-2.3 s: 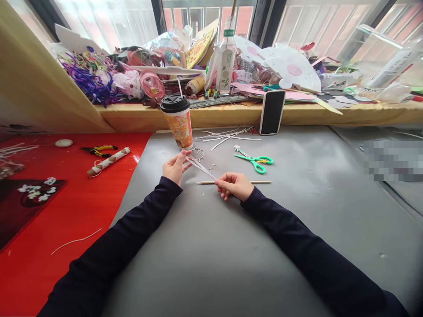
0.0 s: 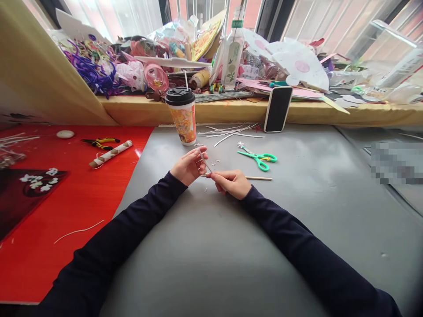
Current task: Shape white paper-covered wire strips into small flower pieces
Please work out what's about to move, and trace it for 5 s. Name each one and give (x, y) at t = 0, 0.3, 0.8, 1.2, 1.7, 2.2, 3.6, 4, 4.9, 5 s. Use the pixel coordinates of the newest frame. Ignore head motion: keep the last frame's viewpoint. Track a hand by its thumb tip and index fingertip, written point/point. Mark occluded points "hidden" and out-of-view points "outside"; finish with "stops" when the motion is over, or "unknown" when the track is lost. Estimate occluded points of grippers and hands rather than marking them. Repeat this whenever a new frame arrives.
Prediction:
bunch of white paper-covered wire strips: (206, 165) (205, 166) (204, 165) (201, 164) (201, 167) (201, 165) (198, 170) (196, 164) (208, 152) (208, 154)
left hand: (200, 151)/(206, 149) (199, 151)/(202, 150) (196, 149)/(199, 149) (191, 147)/(194, 147) (195, 150)/(198, 149) (194, 147)/(197, 147) (194, 148)/(193, 152) (186, 140)/(187, 144) (209, 157)/(214, 157) (206, 154)/(210, 154)
right hand: (214, 175)/(207, 179) (214, 176)/(205, 178) (214, 177)/(204, 177) (211, 179)/(206, 182) (209, 182)/(204, 184) (209, 181)/(210, 190) (205, 187)/(211, 193) (206, 186)/(214, 194) (217, 178)/(218, 187) (216, 179)/(217, 189)

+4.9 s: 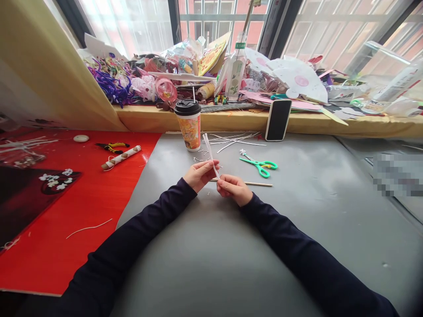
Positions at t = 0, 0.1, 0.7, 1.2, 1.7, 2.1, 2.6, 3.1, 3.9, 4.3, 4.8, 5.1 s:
bunch of white paper-covered wire strips: (211, 158) (211, 159) (205, 168) (207, 164) (207, 166) (208, 166) (207, 167) (217, 151) (216, 150) (225, 162) (226, 164) (225, 169)
left hand: (213, 163)/(217, 163) (210, 160)/(213, 160) (192, 147)/(195, 149) (196, 144)/(197, 146) (197, 150)/(196, 154) (202, 149)/(198, 155) (205, 152)/(200, 156) (199, 144)/(208, 150) (216, 156)/(219, 159) (224, 166)/(225, 169) (225, 168)/(225, 173) (227, 174)/(226, 178)
right hand: (219, 181)/(220, 191) (218, 182)/(220, 192) (218, 188)/(218, 196) (219, 179)/(220, 189) (220, 179)/(219, 190) (218, 179)/(220, 188) (213, 183)/(217, 192) (225, 168)/(221, 176) (219, 167)/(215, 176) (227, 161)/(225, 160) (231, 159)/(230, 158) (227, 164)/(226, 167)

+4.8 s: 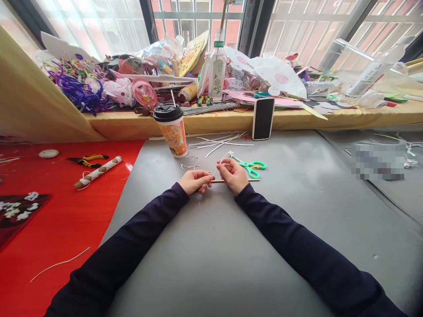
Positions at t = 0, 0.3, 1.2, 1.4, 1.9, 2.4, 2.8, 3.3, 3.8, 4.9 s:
bunch of white paper-covered wire strips: (215, 172) (214, 177) (215, 176) (217, 174) (217, 170) (216, 170) (214, 171) (209, 162) stops
left hand: (214, 177)/(214, 180) (216, 182)/(216, 186) (216, 181)/(216, 186) (215, 178)/(217, 184) (212, 176)/(213, 184) (208, 171)/(210, 181) (210, 174)/(212, 179) (204, 169)/(206, 175) (205, 171)/(207, 176) (201, 166)/(200, 167)
right hand: (219, 166)/(218, 165) (215, 172)/(214, 174) (222, 164)/(215, 166) (227, 160)/(221, 164) (234, 157)/(225, 162) (230, 160)/(224, 161) (220, 166)/(212, 169) (203, 199)/(203, 210) unknown

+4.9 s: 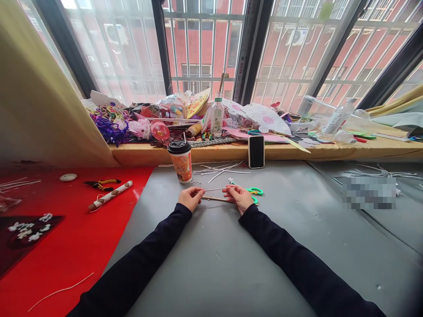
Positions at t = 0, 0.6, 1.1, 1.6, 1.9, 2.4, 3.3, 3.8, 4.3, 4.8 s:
bunch of white paper-covered wire strips: (213, 189) (213, 188) (210, 190) (211, 191) (212, 190) (205, 191) (203, 184) (200, 188) (198, 198) (200, 190)
left hand: (205, 191)/(204, 192) (202, 187)/(201, 187) (198, 185)/(195, 191) (202, 193)/(201, 196) (202, 190)/(202, 197) (193, 181)/(192, 191) (186, 176)/(193, 180) (189, 179)/(192, 179) (192, 185)/(193, 186) (190, 178)/(193, 178)
right hand: (228, 187)/(227, 187) (229, 187)/(229, 187) (226, 188)/(227, 190) (227, 188)/(227, 190) (227, 188)/(227, 190) (219, 197)/(217, 196) (217, 197)/(216, 199) (213, 199)/(211, 203) (206, 210)/(211, 217) (212, 205)/(215, 216)

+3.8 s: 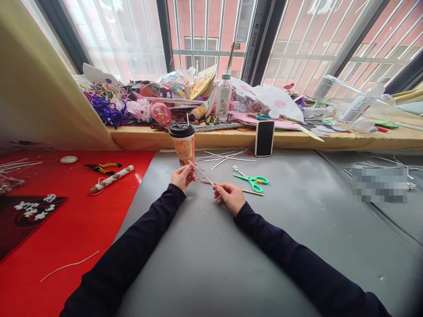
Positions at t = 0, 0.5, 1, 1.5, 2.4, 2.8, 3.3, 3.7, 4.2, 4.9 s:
bunch of white paper-covered wire strips: (203, 174) (201, 185) (203, 176) (207, 184) (206, 210) (226, 205) (218, 190) (218, 191) (213, 184) (213, 182)
left hand: (192, 165)/(195, 165) (195, 171)/(195, 173) (192, 164)/(196, 164) (202, 170)/(204, 171) (209, 193)/(214, 189) (210, 191)/(213, 191) (211, 185)/(211, 187) (209, 184)/(212, 183) (204, 175)/(205, 179) (198, 167)/(198, 174)
right hand: (216, 186)/(214, 190) (209, 197)/(214, 204) (216, 192)/(219, 204) (212, 196)/(207, 191) (231, 188)/(226, 184) (236, 193)/(224, 189) (224, 197)/(224, 198) (224, 196)/(222, 198) (224, 196)/(224, 198) (227, 193)/(230, 193)

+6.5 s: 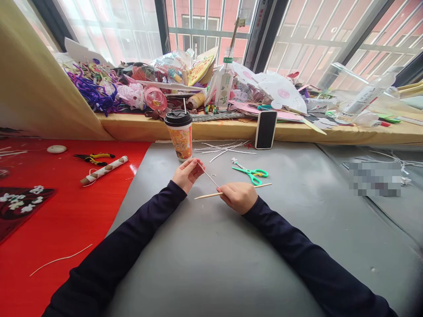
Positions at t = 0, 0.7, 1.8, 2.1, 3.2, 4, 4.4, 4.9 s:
bunch of white paper-covered wire strips: (209, 176) (211, 175) (216, 194) (219, 195) (220, 182) (223, 186) stops
thin wooden stick: (233, 191) (230, 192) (232, 187) (233, 187) (232, 188) (244, 183) stops
left hand: (197, 161)/(199, 161) (206, 170)/(211, 167) (221, 185)/(225, 189) (223, 191)/(226, 191) (220, 185)/(220, 196) (223, 188)/(219, 200) (224, 189)/(219, 202) (223, 188)/(221, 199)
right hand: (220, 191)/(225, 194) (222, 191)/(223, 193) (226, 178)/(221, 178) (228, 177)/(223, 177) (230, 174)/(227, 177) (221, 184)/(221, 189) (222, 183)/(222, 201) (226, 179)/(230, 197)

